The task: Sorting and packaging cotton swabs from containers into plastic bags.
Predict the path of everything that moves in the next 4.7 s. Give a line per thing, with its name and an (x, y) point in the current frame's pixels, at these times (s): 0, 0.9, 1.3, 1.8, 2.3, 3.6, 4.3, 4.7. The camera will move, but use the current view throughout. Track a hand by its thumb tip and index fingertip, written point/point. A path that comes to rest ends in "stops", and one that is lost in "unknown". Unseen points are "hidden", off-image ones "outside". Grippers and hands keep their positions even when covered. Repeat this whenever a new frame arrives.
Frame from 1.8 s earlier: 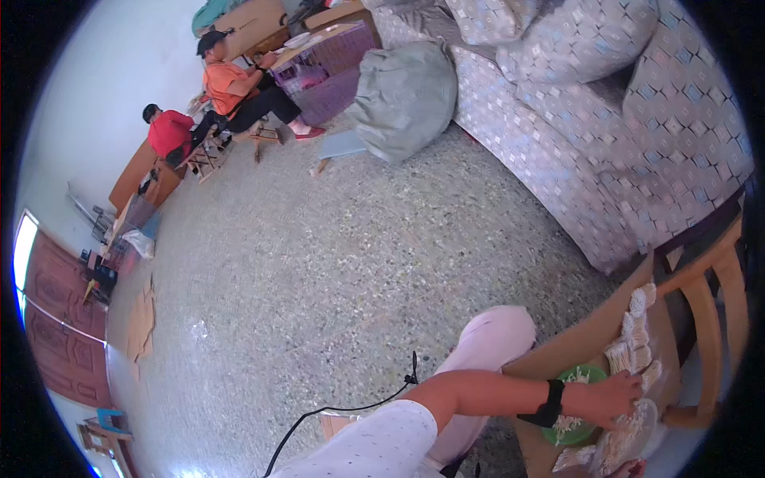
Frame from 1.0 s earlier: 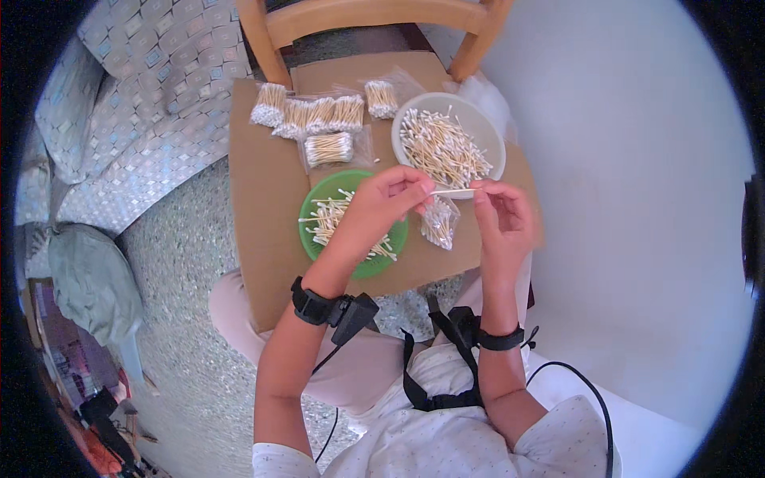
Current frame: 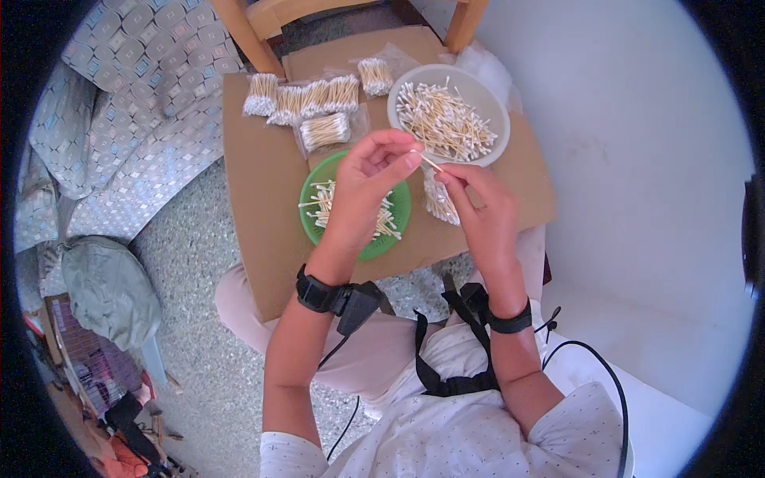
wooden cotton swab: (435, 166) (421, 170) (406, 178) (453, 199) (453, 205) (433, 213) (443, 211) (437, 210)
left hand: (414, 161)/(409, 138) (406, 157)/(412, 155) (390, 154)/(399, 153) (391, 138)/(394, 132) (374, 136)/(363, 127) (368, 128)/(365, 111) (402, 195)/(404, 185) (421, 204)/(419, 193)
right hand: (442, 182)/(442, 169) (428, 186)/(428, 179) (414, 199)/(420, 198) (458, 215)/(458, 209) (456, 222)/(460, 214) (437, 227)/(440, 217) (450, 222)/(451, 214) (438, 226)/(442, 218)

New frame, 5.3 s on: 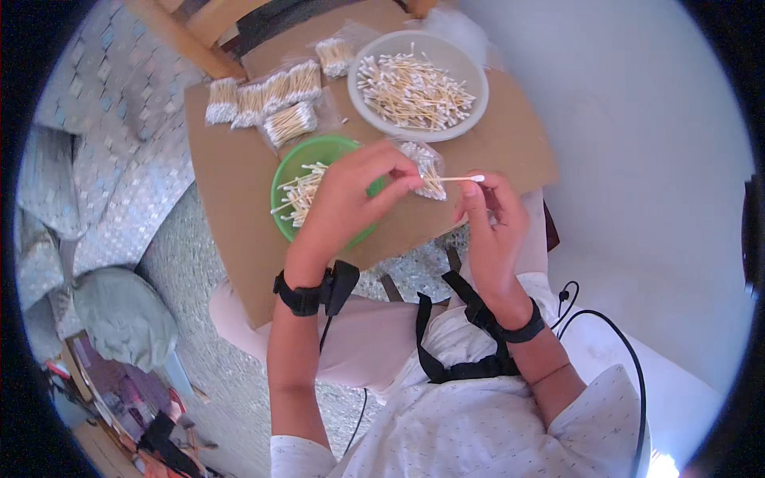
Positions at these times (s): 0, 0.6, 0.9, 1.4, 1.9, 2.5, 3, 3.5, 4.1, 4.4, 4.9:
wooden cotton swab: (452, 179) (427, 179) (392, 143) hidden hidden hidden hidden hidden hidden hidden hidden
clear plastic bag of cotton swabs: (424, 168) (424, 168) (424, 168) (419, 177) (427, 183) (422, 185) (432, 183) (408, 156) (415, 189) (400, 202) (392, 186)
left hand: (414, 187)/(406, 178) (403, 175)/(399, 163) (367, 141)/(362, 136) (405, 166)/(401, 155) (416, 186)/(416, 173) (411, 193)/(416, 177) (410, 182)/(409, 159) (365, 160)/(348, 118) (376, 169)/(380, 147) (372, 184)/(363, 141) (338, 181)/(350, 142)
right hand: (458, 188)/(459, 181) (450, 189)/(432, 181) (428, 181)/(450, 144) (401, 197)/(428, 151) (407, 201)/(415, 158) (404, 202)/(419, 157) (420, 196)/(412, 193) (400, 167)/(407, 131) (443, 154)/(420, 125) (419, 148)/(390, 128) (433, 142)/(400, 121)

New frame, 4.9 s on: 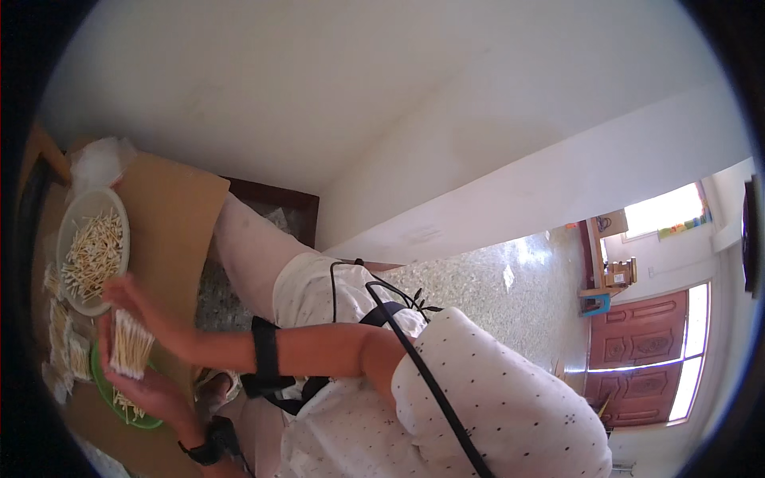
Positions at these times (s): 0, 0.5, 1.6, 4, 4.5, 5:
clear plastic bag of cotton swabs: (130, 343) (141, 353) (127, 356) hidden (140, 333) (149, 326)
left hand: (112, 374)/(101, 335) (112, 387)/(99, 343) (93, 359)/(99, 337) (117, 350)/(117, 331) (107, 346)/(97, 325) (124, 322)/(114, 301)
right hand: (124, 282)/(106, 287) (118, 269)/(100, 287) (114, 295)/(96, 316) (196, 371)/(191, 357) (220, 357)/(219, 350) (200, 340)/(178, 324)

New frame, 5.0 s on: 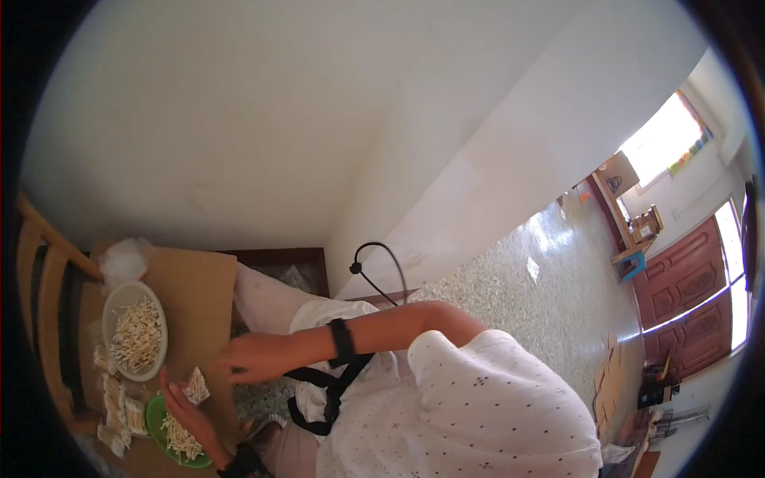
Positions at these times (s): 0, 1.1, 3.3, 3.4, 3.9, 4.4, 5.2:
clear plastic bag of cotton swabs: (195, 387) hidden hidden hidden hidden (169, 373) (157, 373)
left hand: (172, 386)/(160, 371) (175, 347)/(168, 341) (169, 328)/(166, 331) (172, 333)/(170, 337) (177, 341)/(181, 348) (166, 387)/(160, 382) (141, 389)/(131, 378)

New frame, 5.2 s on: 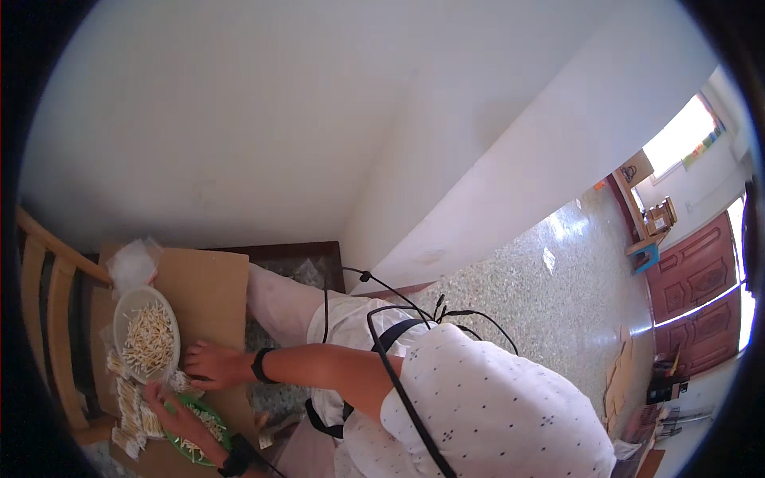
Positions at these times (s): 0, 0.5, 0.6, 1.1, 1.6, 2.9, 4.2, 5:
left hand: (161, 395)/(150, 383) (291, 380)/(284, 355) (316, 375)/(315, 345) (384, 389)/(398, 363) (454, 377)/(488, 362) (319, 237)/(329, 226) (184, 377)/(170, 363) (158, 386)/(158, 388)

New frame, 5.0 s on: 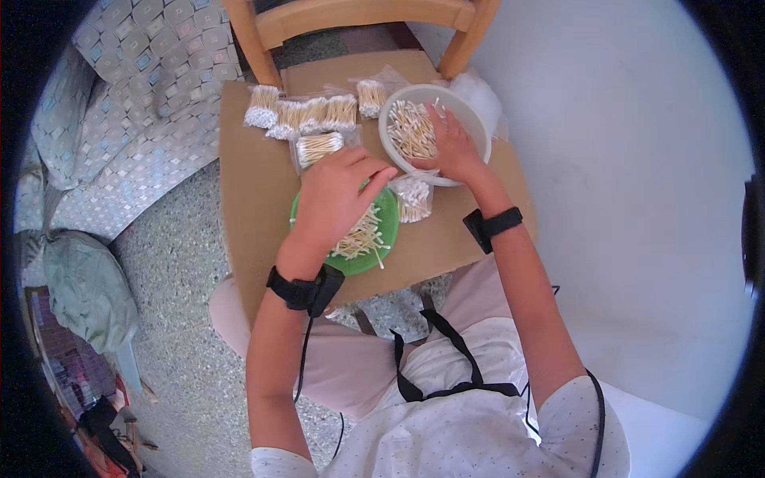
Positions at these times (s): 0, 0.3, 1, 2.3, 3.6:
left hand: (390, 178)/(381, 174) (384, 175)/(374, 174) (383, 178)/(369, 182) (350, 169)/(352, 154) (500, 327)/(519, 310)
right hand: (414, 162)/(429, 105) (415, 167)/(423, 109) (428, 138)/(427, 122) (414, 200)/(421, 200) outside

